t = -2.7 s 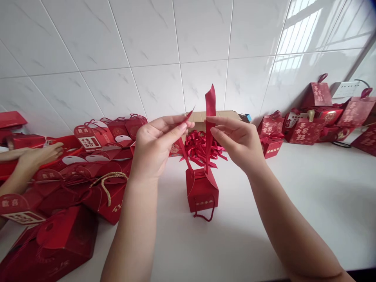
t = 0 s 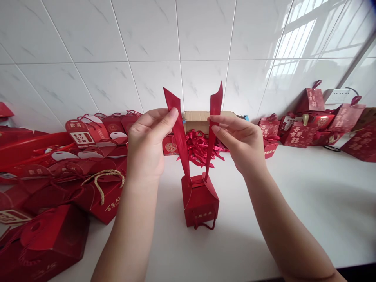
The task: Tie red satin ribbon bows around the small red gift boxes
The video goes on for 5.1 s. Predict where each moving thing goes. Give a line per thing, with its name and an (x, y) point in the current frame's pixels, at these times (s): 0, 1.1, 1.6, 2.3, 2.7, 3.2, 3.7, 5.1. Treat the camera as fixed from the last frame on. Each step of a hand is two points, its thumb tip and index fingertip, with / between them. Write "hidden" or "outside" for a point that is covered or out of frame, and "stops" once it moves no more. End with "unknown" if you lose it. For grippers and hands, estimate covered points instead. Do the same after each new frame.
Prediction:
red satin ribbon: (210, 147) (203, 137) (196, 145) (195, 151) (200, 150) (199, 189) (201, 190) (211, 174)
left hand: (176, 112)/(172, 113) (206, 134)/(200, 130) (194, 139)/(196, 130) (198, 138)/(201, 133) (194, 135)/(193, 124) (151, 195)/(155, 187) (190, 191)/(183, 187) (203, 173)/(195, 165)
right hand: (215, 129)/(211, 119) (208, 134)/(199, 134) (206, 148)/(202, 156) (207, 147)/(201, 155) (214, 148)/(210, 152) (254, 190)/(255, 192) (215, 186)/(217, 193) (223, 175)/(221, 180)

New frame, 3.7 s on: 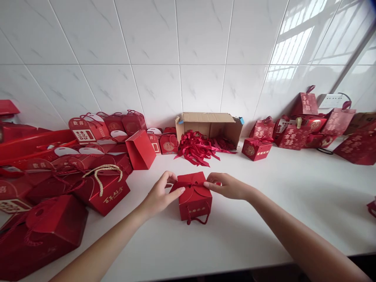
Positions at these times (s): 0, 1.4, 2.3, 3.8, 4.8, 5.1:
red satin ribbon: (193, 185) (202, 169) (192, 175) (195, 179) (195, 185) (195, 186)
left hand: (183, 186)/(176, 182) (195, 169)/(188, 161) (182, 175)/(170, 188) (191, 183)/(191, 184) (183, 172)/(183, 176) (190, 187)/(185, 194)
right hand: (205, 181)/(209, 189) (212, 170)/(210, 175) (195, 177)/(196, 181) (195, 177)/(196, 180) (195, 186)/(192, 190) (197, 186)/(195, 192)

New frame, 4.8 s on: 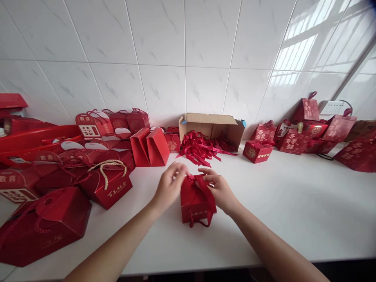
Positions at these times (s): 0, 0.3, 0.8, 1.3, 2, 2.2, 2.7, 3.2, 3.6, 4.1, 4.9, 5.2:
small red gift box with red cord handle: (197, 201) (197, 201) (195, 199) (196, 201) (196, 202) (197, 210) (198, 212) (196, 206) (196, 208) (198, 207) stops
red satin ribbon: (197, 182) (197, 184) (198, 185) (198, 184) (201, 186) (200, 192) (200, 196) (200, 196) (201, 193) (198, 195) (199, 199) (201, 195)
left hand: (187, 169)/(187, 173) (193, 184)/(188, 190) (194, 186)/(195, 186) (193, 188)/(196, 190) (197, 190)/(197, 191) (194, 197)/(194, 197) (192, 194)/(193, 197) (181, 188)/(182, 192) (195, 194)/(193, 196) (184, 186)/(189, 195) (202, 191)/(200, 189) (201, 193)/(201, 188)
right hand: (197, 184)/(195, 187) (200, 183)/(197, 189) (199, 182)/(203, 192) (201, 177)/(204, 177) (201, 169)/(199, 155) (201, 186)/(194, 178) (209, 187)/(204, 191) (217, 198)/(197, 201) (212, 183)/(202, 184) (214, 191)/(198, 192) (214, 195)/(198, 201) (219, 189)/(208, 194)

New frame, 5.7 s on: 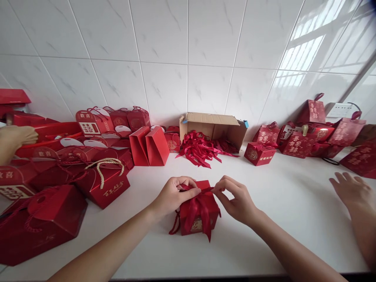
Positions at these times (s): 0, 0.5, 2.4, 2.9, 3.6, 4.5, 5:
small red gift box with red cord handle: (198, 209) (198, 210) (281, 165) stops
red satin ribbon: (198, 197) (197, 198) (282, 157) stops
small red gift box with red cord handle: (43, 221) (43, 221) (78, 213) (191, 209) stops
left hand: (202, 189)/(197, 196) (192, 189)/(184, 192) (44, 210)/(63, 199) (138, 231)/(141, 206) (135, 230)/(138, 208) (138, 215)/(139, 203) (185, 163)/(185, 162)
right hand: (218, 190)/(218, 196) (217, 196)/(217, 189) (202, 197)/(205, 178) (206, 198)/(206, 180) (209, 199)/(206, 183) (205, 172)/(202, 170) (206, 170)/(203, 170)

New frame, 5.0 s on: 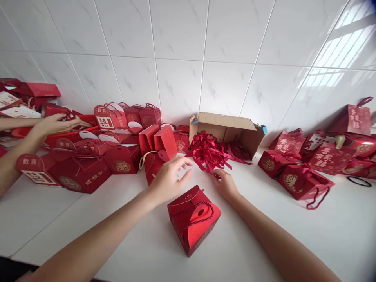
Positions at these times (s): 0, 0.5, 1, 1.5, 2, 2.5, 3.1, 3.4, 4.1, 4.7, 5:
small red gift box with red cord handle: (194, 219) (192, 216) (193, 191) (193, 194) (193, 196) (194, 202) stops
red satin ribbon: (215, 171) (234, 142) (244, 156) (212, 178) (208, 181) (202, 182) (195, 180) (206, 161) (213, 188) (208, 200) (207, 198)
red satin ribbon: hidden (229, 168) (235, 176) (216, 212) stops
left hand: (191, 170)/(191, 168) (199, 196)/(201, 192) (181, 174)/(187, 184) (190, 187)/(191, 177) (192, 183)/(189, 176) (196, 185)/(198, 184) (189, 175)/(191, 179) (193, 183)/(194, 185) (181, 180)/(183, 183) (177, 178)/(179, 178) (192, 197)/(195, 182)
right hand: (213, 176)/(210, 175) (260, 124)/(260, 117) (250, 131)/(250, 133) (209, 169)/(207, 170) (203, 176)/(202, 178) (201, 182)/(203, 183) (195, 178)/(196, 185) (211, 159)/(211, 165) (213, 160)/(216, 169) (192, 185)/(195, 194) (196, 181)/(197, 188)

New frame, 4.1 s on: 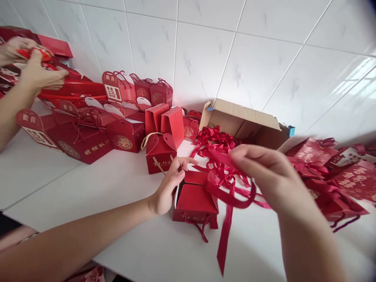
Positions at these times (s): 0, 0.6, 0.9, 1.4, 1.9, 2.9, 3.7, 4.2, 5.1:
small red gift box with red cord handle: (196, 198) (195, 198) (196, 200) (197, 203) (197, 202) (197, 183) (199, 181) (199, 183) (204, 180)
red satin ribbon: (226, 192) (214, 203) (213, 200) (207, 194) (211, 202) hidden (195, 158) (195, 170) (198, 167)
red gift box with gold rope handle: (161, 154) (161, 154) (161, 154) (161, 154) (161, 154) hidden (150, 148) stops
left hand: (183, 171)/(185, 174) (179, 168)/(181, 168) (194, 195)/(199, 177) (185, 191)/(191, 175) (188, 174)/(191, 170) unknown
right hand: (233, 156)/(233, 168) (196, 180)/(198, 191) (203, 176)/(202, 185) (200, 182)/(199, 187) (199, 180)/(194, 185) (203, 192)/(201, 158) (211, 169)/(210, 153) (211, 174)/(214, 163) (220, 198)/(216, 179)

